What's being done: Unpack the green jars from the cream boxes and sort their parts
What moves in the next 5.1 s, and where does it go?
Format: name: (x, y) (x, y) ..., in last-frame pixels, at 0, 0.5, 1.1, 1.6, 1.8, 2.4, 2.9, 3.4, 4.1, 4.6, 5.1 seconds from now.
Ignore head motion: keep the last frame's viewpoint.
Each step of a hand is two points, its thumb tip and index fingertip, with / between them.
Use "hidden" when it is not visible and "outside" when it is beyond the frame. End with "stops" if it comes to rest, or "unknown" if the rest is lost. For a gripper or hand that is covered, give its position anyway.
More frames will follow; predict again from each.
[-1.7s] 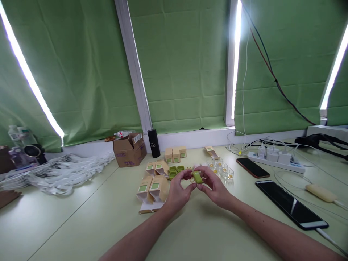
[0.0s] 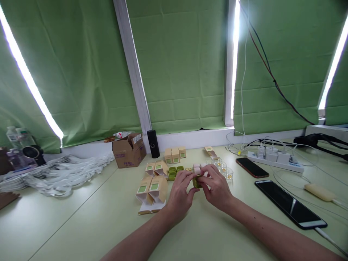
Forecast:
green square jar lid: (196, 182) (196, 181) (197, 179) (196, 179) (197, 178) (189, 174) (180, 168) (180, 167) (179, 167) (179, 164) (184, 181)
small gold lid ornament: hidden hidden hidden hidden hidden (197, 179) (193, 174) (190, 175) stops
left hand: (196, 187)/(199, 176) (195, 185)/(198, 174) (195, 185)/(197, 174) (194, 183)/(196, 174) (194, 183)/(196, 173) (186, 179)/(187, 169) (179, 173)/(178, 165) (179, 171)/(179, 170) (177, 167)/(179, 172) (179, 170)/(180, 171) (181, 185)/(182, 192)
right hand: (202, 179)/(198, 185) (202, 178)/(200, 185) (202, 181)/(201, 187) (202, 181)/(201, 188) (202, 181)/(201, 187) (202, 179)/(200, 184) (198, 174)/(196, 177) (194, 176)/(193, 178) (195, 198)/(193, 199) stops

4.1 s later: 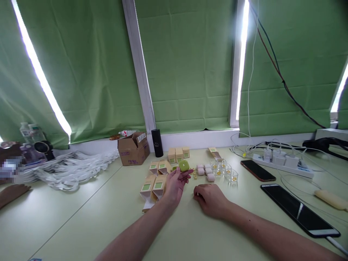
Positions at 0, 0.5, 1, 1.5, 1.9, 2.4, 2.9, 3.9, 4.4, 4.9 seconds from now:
green square jar lid: (184, 166) (184, 164) (188, 180) stops
left hand: (182, 166)/(184, 171) (184, 169)/(185, 170) (185, 185)/(186, 191) (186, 185)/(184, 191) (185, 185)/(184, 190) (185, 185)/(184, 190) (185, 185)/(184, 185) (191, 183)/(190, 190) (191, 183)/(191, 189) (189, 178)/(191, 181)
right hand: (199, 198)/(197, 199) (199, 197)/(197, 199) (199, 197)/(197, 199) (199, 198)/(198, 200) (199, 198)/(197, 200) (199, 198)/(197, 199) (199, 197)/(197, 199) (193, 155)/(189, 149) (186, 154)/(187, 148) (191, 152)/(192, 146)

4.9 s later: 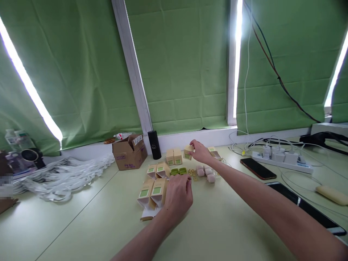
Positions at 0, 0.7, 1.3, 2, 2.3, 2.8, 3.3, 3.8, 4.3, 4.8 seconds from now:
cream box with green label: (189, 152) (201, 192) (202, 190) (200, 189) (200, 189) (201, 180) (202, 184) (205, 189) stops
left hand: (188, 182)/(191, 185) (189, 196)/(194, 176) (188, 196)/(194, 177) (202, 197)/(192, 179) (204, 197)/(194, 186) (196, 186)/(199, 178) (198, 191)/(205, 182) (203, 195)/(205, 186) (204, 199)/(203, 191) (201, 198)/(203, 191)
right hand: (190, 153)/(191, 146) (210, 194)/(205, 176) (214, 188)/(210, 185) (215, 184)/(210, 179) (215, 183)/(210, 177) (213, 191)/(210, 175) (211, 195)/(208, 176) (213, 195)/(207, 177) (215, 188)/(208, 175) (211, 192)/(204, 178)

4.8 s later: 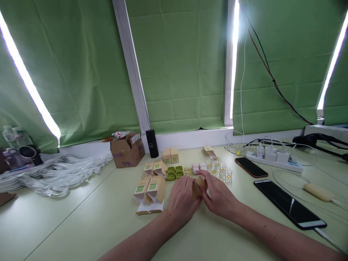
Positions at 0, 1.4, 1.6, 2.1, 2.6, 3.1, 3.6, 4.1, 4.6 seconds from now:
cream box with green label: (198, 186) (198, 186) (198, 186) (197, 186) (197, 185) (199, 185) (195, 179) stops
clear jar with green lid: hidden hidden hidden (198, 184) (201, 185) (204, 180) (206, 174) stops
left hand: (194, 193)/(196, 186) (198, 193)/(193, 174) (198, 193)/(194, 173) (197, 193)/(194, 174) (199, 196)/(198, 174) (197, 193)/(204, 176) (191, 188)/(195, 170) stops
right hand: (203, 188)/(197, 175) (209, 179)/(201, 175) (208, 179)/(201, 177) (207, 182)/(205, 186) (206, 181)/(202, 181) (205, 183)/(205, 187) (209, 170)/(212, 175) (209, 169)/(210, 172) (210, 168)/(210, 172)

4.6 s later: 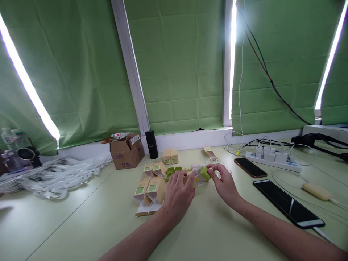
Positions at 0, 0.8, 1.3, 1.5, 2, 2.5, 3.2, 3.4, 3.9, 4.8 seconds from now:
cream box with green label: (194, 179) (194, 179) (194, 179) (194, 180) (192, 177) (184, 170) (183, 173) (184, 172) (184, 170) (189, 168)
clear jar with green lid: (204, 174) (204, 175) (205, 174) (203, 175) (206, 172) (203, 188) (201, 196) stops
left hand: (189, 187)/(195, 172) (190, 187)/(197, 172) (191, 188)/(196, 171) (193, 189)/(197, 171) (191, 185)/(191, 167) (183, 171)/(176, 161) (176, 168)/(180, 169) (176, 168)/(179, 167) (175, 167)/(176, 166) (187, 177)/(184, 167)
right hand: (209, 168)/(209, 172) (208, 168)/(209, 174) (209, 167)/(210, 173) (208, 169)/(210, 175) (211, 165)/(212, 170) (201, 179)/(205, 183) (198, 178)/(197, 177) (191, 175)/(190, 173) (188, 171)/(185, 173) (193, 172)/(191, 169)

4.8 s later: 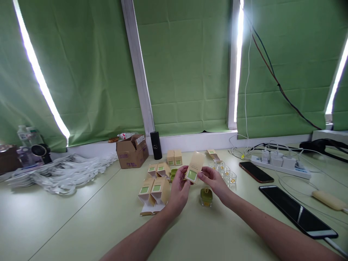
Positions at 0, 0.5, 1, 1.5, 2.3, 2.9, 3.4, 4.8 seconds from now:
cream box with green label: (194, 169) (194, 170) (195, 169) (196, 170) (199, 174) (195, 172) (196, 168) (199, 156)
left hand: (193, 179)/(190, 168) (191, 185)/(189, 169) (193, 179)/(189, 169) (195, 179)/(188, 167) (186, 171)/(188, 172) (181, 173)/(183, 173) (183, 173)/(184, 174) (195, 149)/(193, 151)
right hand: (198, 173)/(197, 171) (199, 171)/(196, 173) (200, 169)/(199, 173) (199, 170)/(195, 174) (201, 170)/(198, 173) (203, 174)/(204, 166) (203, 175)/(202, 169) (207, 170)/(204, 172)

